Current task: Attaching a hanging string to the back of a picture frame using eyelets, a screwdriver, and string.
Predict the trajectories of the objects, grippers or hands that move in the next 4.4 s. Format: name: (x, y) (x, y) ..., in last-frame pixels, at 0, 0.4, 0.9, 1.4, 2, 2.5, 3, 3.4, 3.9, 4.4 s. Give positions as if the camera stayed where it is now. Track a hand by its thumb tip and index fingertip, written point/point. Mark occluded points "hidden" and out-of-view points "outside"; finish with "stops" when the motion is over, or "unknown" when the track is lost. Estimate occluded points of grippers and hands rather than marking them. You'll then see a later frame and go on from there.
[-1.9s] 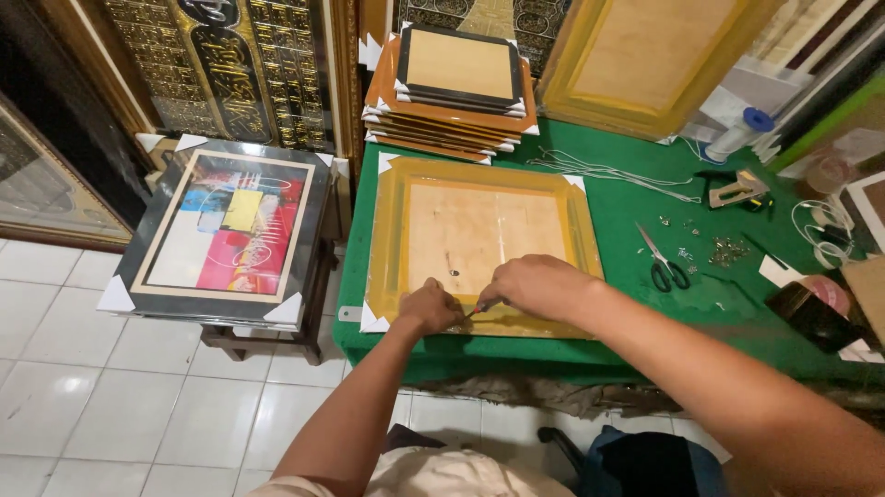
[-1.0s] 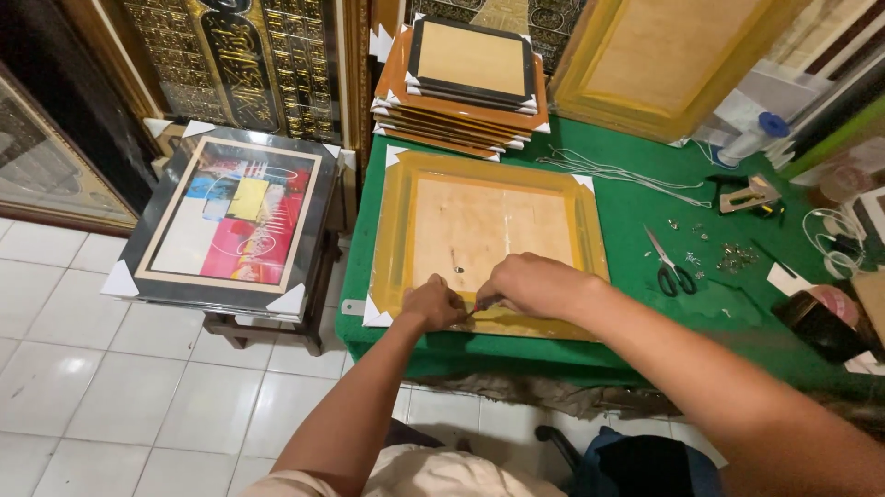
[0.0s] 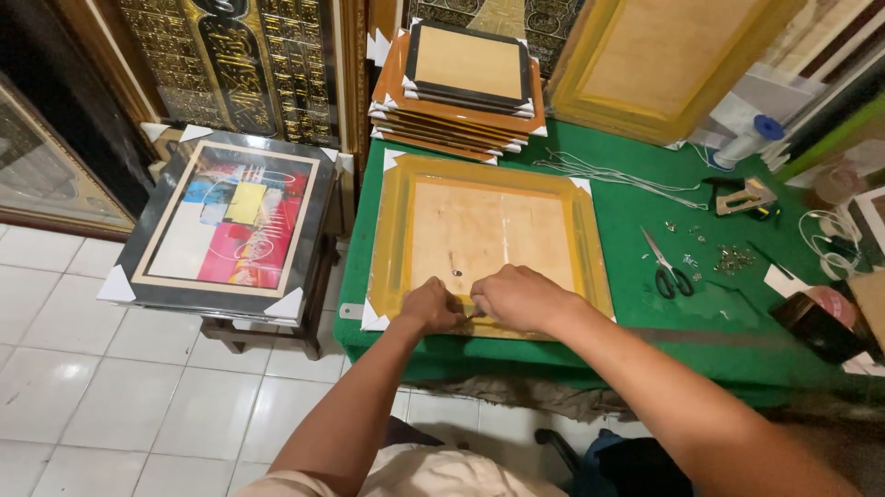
left hand: (466, 320)/(459, 310) (467, 333)/(466, 312) (471, 329)/(472, 314) (465, 319)/(469, 315) (467, 324)/(466, 315) (464, 321)/(462, 311) (457, 310)/(461, 309) (454, 304)/(452, 302) (467, 320)/(460, 299) (480, 330)/(471, 321)
right hand: (481, 300)/(484, 311) (486, 307)/(487, 307) (501, 294)/(489, 315) (490, 291)/(490, 295) (482, 301)/(485, 299) (489, 309)/(488, 309) (491, 315)/(488, 314) (496, 318)/(491, 316) (501, 320)/(497, 318) (507, 324)/(500, 322)

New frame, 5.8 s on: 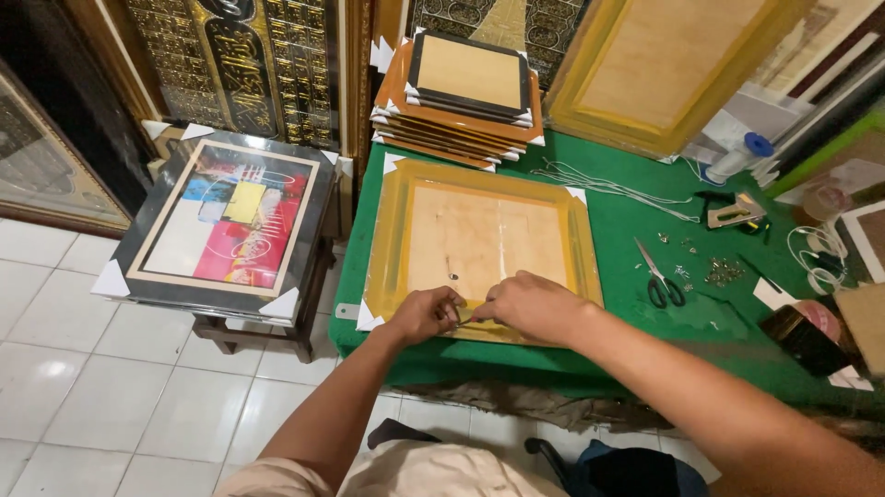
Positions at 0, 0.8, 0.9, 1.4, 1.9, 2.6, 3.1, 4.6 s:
red-handled screwdriver: (474, 319) (472, 321) (474, 317) (476, 317) (476, 316) (471, 313) (472, 312) (549, 261)
left hand: (453, 328)/(461, 306) (456, 330)/(460, 308) (455, 330)/(460, 308) (455, 329)/(461, 308) (456, 329)/(461, 308) (453, 326)/(458, 308) (451, 323)/(455, 307) (519, 279)/(507, 260)
right hand: (503, 313)/(486, 319) (481, 313)/(486, 317) (481, 301)/(488, 313) (497, 313)/(493, 313) (506, 314)/(491, 315) (481, 302)/(481, 304) (486, 301)/(483, 297) (524, 277)/(518, 279)

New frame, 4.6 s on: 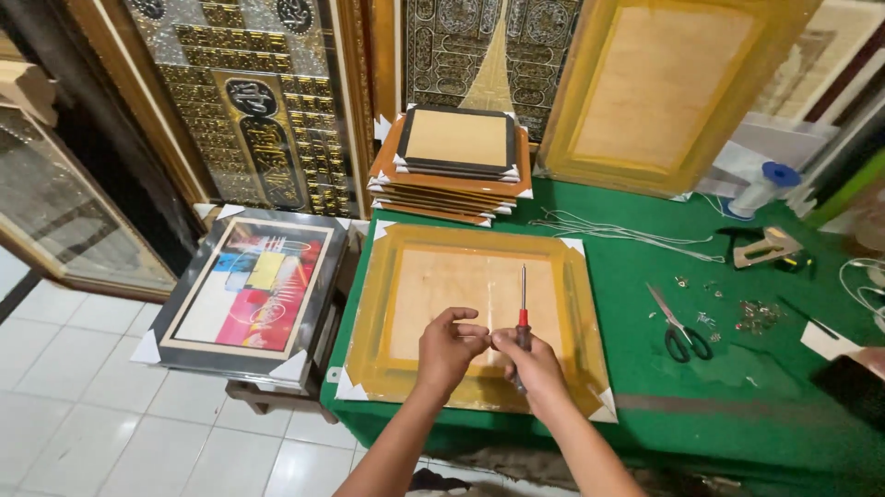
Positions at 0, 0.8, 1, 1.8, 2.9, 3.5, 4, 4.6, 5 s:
red-handled screwdriver: (523, 319) (621, 320) (650, 339) (777, 324) (732, 295) (659, 291) (569, 264) (586, 250) (585, 248)
small metal eyelet: hidden hidden hidden hidden hidden (639, 305) (550, 277) (562, 260) (564, 256)
left hand: (489, 339)/(479, 320) (593, 336)/(574, 326) (621, 351)/(605, 337) (705, 342)/(707, 344) (686, 296)/(688, 297) (626, 303)/(629, 302) (553, 276)/(554, 279) (563, 261)/(563, 263) (561, 258)/(564, 254)
right hand: (496, 337)/(494, 339) (600, 335)/(598, 341) (630, 349)/(625, 352) (762, 330)/(750, 334) (729, 310)/(739, 319) (646, 304)/(645, 308) (559, 281)/(556, 287) (569, 265)/(567, 269) (569, 262)/(567, 264)

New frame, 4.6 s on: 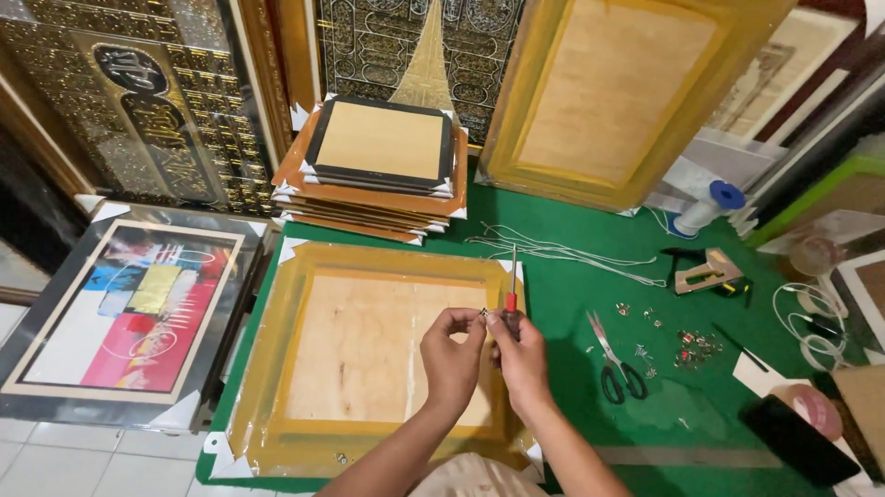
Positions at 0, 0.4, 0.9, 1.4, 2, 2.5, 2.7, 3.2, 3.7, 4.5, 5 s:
red-handled screwdriver: (512, 300) (511, 298) (514, 297) (508, 298) (503, 298) (514, 298) (518, 301) (520, 302) (514, 301) (483, 341) (388, 471)
small metal eyelet: (483, 313) (484, 312) (483, 312) (481, 310) (478, 314) (479, 317) (475, 316) (476, 318) (478, 320) (279, 359) (281, 461)
left hand: (481, 319)/(481, 321) (477, 320)/(480, 316) (473, 321)/(468, 324) (475, 312)/(461, 326) (470, 314)/(458, 327) (469, 319)/(457, 331) (471, 319)/(458, 332) (475, 323)/(460, 331) (471, 324)/(460, 332) (277, 371)/(264, 355) (272, 465)/(262, 461)
right hand: (492, 318)/(490, 321) (491, 315)/(490, 315) (491, 313)/(488, 313) (492, 310)/(491, 323) (487, 311)/(481, 320) (488, 314)/(489, 315) (481, 317)/(492, 315) (482, 320)/(494, 314) (487, 316)/(491, 314) (477, 366)/(474, 352) (405, 469)/(387, 462)

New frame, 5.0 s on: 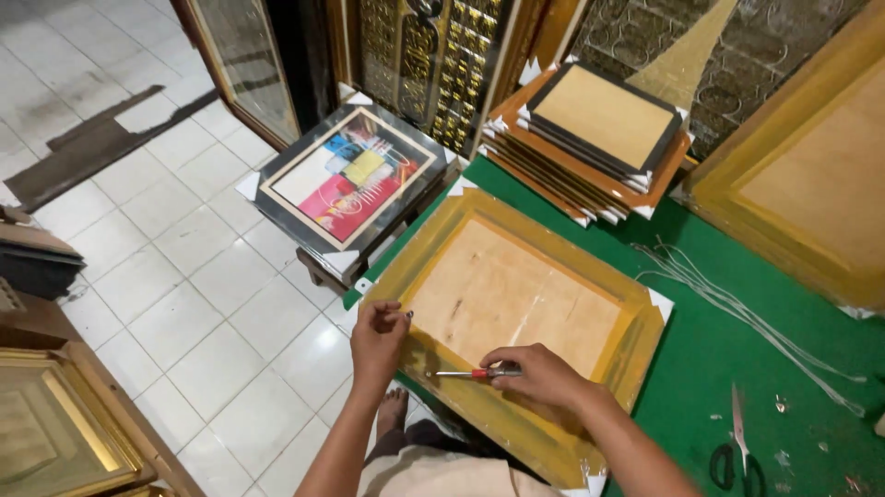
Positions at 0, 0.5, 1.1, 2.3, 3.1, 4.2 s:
red-handled screwdriver: (480, 373) (559, 251) (558, 302) (544, 190) (537, 185) (539, 183)
small metal eyelet: (409, 315) (428, 330) (493, 271) (522, 214) (518, 205) (522, 218)
left hand: (403, 314)/(398, 307) (424, 334)/(427, 326) (487, 270)/(491, 273) (516, 209)/(520, 210) (517, 202)/(517, 203) (524, 215)/(522, 213)
right hand: (494, 379)/(481, 366) (560, 256)/(555, 251) (561, 331)/(564, 318) (553, 198)/(551, 179) (548, 192)/(545, 174) (551, 179)/(548, 173)

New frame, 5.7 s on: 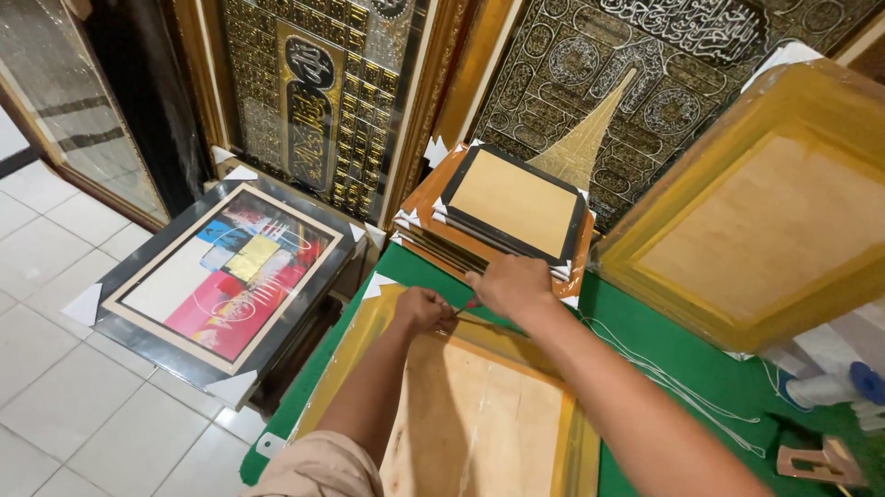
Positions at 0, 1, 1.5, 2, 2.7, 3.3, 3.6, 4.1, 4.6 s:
right hand: (474, 271)/(504, 290) (494, 296)/(478, 292) (500, 289)/(492, 272) (494, 276)/(499, 280) (487, 263)/(503, 294) (487, 283)/(491, 301) (502, 297)/(482, 278) (481, 273)/(506, 296) (475, 279)/(478, 293)

